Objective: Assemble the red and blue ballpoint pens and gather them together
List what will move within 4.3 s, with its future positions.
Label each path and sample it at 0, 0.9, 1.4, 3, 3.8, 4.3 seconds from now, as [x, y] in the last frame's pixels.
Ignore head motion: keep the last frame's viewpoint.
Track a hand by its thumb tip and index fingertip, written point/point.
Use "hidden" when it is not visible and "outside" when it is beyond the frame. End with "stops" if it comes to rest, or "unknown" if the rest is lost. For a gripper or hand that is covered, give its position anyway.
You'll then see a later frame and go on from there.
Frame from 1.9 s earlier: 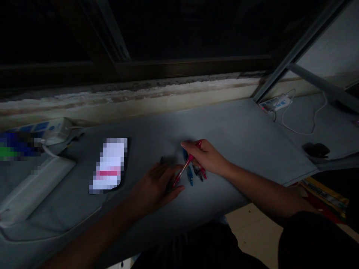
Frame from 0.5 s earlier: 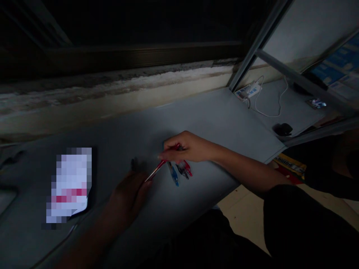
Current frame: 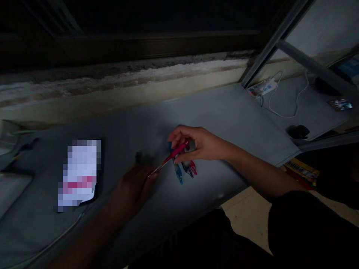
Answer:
red ballpoint pen: [168, 159] [168, 149] [166, 157] [168, 166] [169, 167] [170, 172]
left hand: [155, 174]/[156, 180] [156, 174]/[162, 173] [156, 175]/[160, 174] [172, 196]/[172, 196] [173, 199]/[175, 196] [178, 205]/[179, 196]
right hand: [172, 164]/[174, 149] [180, 132]/[181, 124] [171, 150]/[183, 152] [168, 160]/[175, 162] [167, 176]/[157, 165] [167, 179]/[161, 170]

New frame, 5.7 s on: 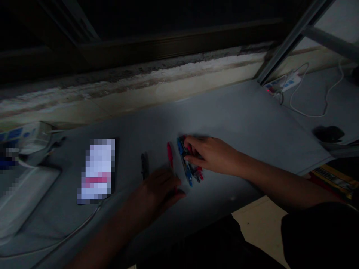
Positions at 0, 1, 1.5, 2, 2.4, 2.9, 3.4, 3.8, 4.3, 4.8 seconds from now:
black ballpoint pen: [145, 169] [143, 173] [154, 166] [153, 164] [178, 178] [182, 166] [183, 186] [177, 168] [172, 165] [173, 162]
left hand: [181, 188]/[180, 189] [155, 169]/[151, 164] [153, 172]/[151, 159] [153, 172]/[154, 161] [166, 190]/[172, 189] [165, 180]/[174, 175] unknown

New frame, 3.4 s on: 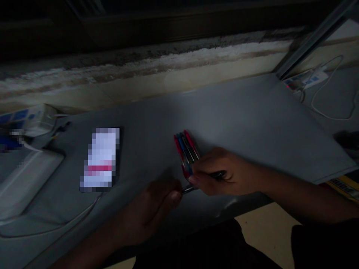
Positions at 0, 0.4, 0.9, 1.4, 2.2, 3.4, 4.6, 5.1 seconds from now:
black ballpoint pen: [194, 187] [184, 165] [180, 162] [179, 159] [181, 154] [180, 162] [185, 176] [186, 178]
right hand: [186, 193]/[214, 188] [187, 168]/[191, 165] [188, 162]/[185, 147] [190, 155]/[190, 145] [193, 146]/[191, 135] [182, 158]/[201, 163] [183, 158]/[199, 158] [179, 168]/[197, 166]

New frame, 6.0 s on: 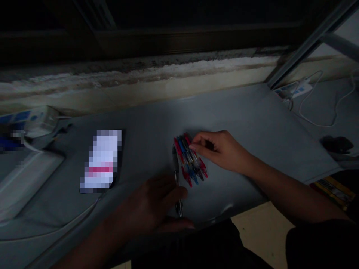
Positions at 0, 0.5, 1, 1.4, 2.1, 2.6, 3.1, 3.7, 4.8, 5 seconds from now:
red ballpoint pen: [182, 162] [182, 162] [182, 162] [181, 161] [179, 160] [179, 161] [169, 161] [169, 158] [168, 170] [168, 170]
black ballpoint pen: [177, 182] [169, 171] [171, 170] [172, 168] [172, 166] [169, 165] [164, 161] [163, 158] stops
blue ballpoint pen: [188, 160] [188, 160] [188, 160] [188, 160] [184, 161] [185, 162] [177, 165] [173, 160] [178, 169] [178, 169]
black ballpoint pen: [193, 158] [193, 158] [193, 158] [193, 158] [189, 161] [190, 162] [181, 167] [178, 164] [184, 166] [184, 166]
red ballpoint pen: [197, 155] [196, 155] [196, 155] [196, 156] [196, 157] [196, 158] [189, 166] [192, 158] [192, 162] [191, 162]
left hand: [195, 224]/[184, 199] [186, 198]/[176, 194] [188, 201]/[181, 189] [187, 195]/[183, 189] [186, 195]/[180, 191] [185, 193]/[182, 182] [181, 185]/[184, 178] [187, 193]/[184, 184] [173, 176]/[179, 170] [176, 175]/[180, 174]
right hand: [189, 149]/[195, 154] [195, 153]/[201, 155] [195, 155]/[200, 157] [196, 156]/[200, 158] [195, 160]/[195, 152] [195, 159]/[197, 157] [188, 169]/[180, 153] [187, 161]/[186, 150] [182, 145]/[206, 164] [183, 154]/[207, 164]

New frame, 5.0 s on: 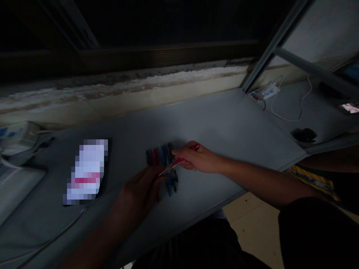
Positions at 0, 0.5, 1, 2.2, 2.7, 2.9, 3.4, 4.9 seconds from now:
red ballpoint pen: [176, 163] [173, 163] [167, 154] [169, 150] [168, 151] [166, 153] [165, 154] [166, 159]
left hand: [162, 176]/[167, 176] [158, 172]/[155, 189] [155, 162]/[154, 174] [158, 167]/[161, 164] [157, 165]/[160, 162] [155, 167]/[159, 163] [151, 168]/[158, 162] [169, 185]/[177, 177]
right hand: [165, 155]/[191, 163] [169, 176]/[185, 165] [172, 157]/[174, 145] [179, 141]/[179, 130] [176, 139]/[176, 131] [169, 148]/[179, 150] [173, 149]/[178, 146] [144, 138]/[167, 144]

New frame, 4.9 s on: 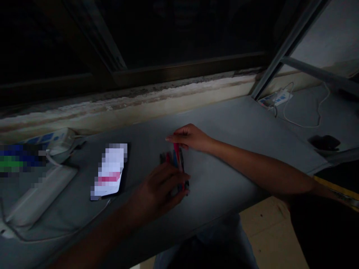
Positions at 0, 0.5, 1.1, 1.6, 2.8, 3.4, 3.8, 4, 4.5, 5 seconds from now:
red ballpoint pen: [169, 161] [169, 161] [169, 161] [169, 161] [169, 161] [169, 161] [169, 161] [169, 161] [167, 156] [163, 158]
blue ballpoint pen: [175, 162] [175, 162] [175, 162] [175, 162] [175, 162] [175, 162] [175, 162] [175, 162] [173, 174] [171, 176]
black ballpoint pen: [183, 170] [183, 170] [183, 170] [183, 170] [183, 170] [183, 170] [183, 170] [182, 173] [187, 179] [183, 158]
red ballpoint pen: [179, 161] [179, 160] [178, 160] [178, 162] [177, 161] [176, 159] [177, 161] [190, 159] [203, 178] [188, 150]
left hand: [182, 186]/[189, 179] [184, 184]/[189, 185] [183, 184]/[188, 183] [184, 185]/[187, 185] [183, 182]/[187, 184] [183, 181]/[185, 183] [183, 182]/[186, 185] [181, 182]/[187, 175] [178, 176]/[184, 176] [177, 173]/[180, 177]
right hand: [161, 141]/[179, 147] [162, 142]/[180, 152] [162, 149]/[178, 155] [162, 153]/[178, 157] [163, 151]/[175, 157] [160, 153]/[173, 158] [160, 151]/[175, 157] [175, 149]/[190, 151] [176, 163]/[174, 161] [184, 163]/[179, 156]

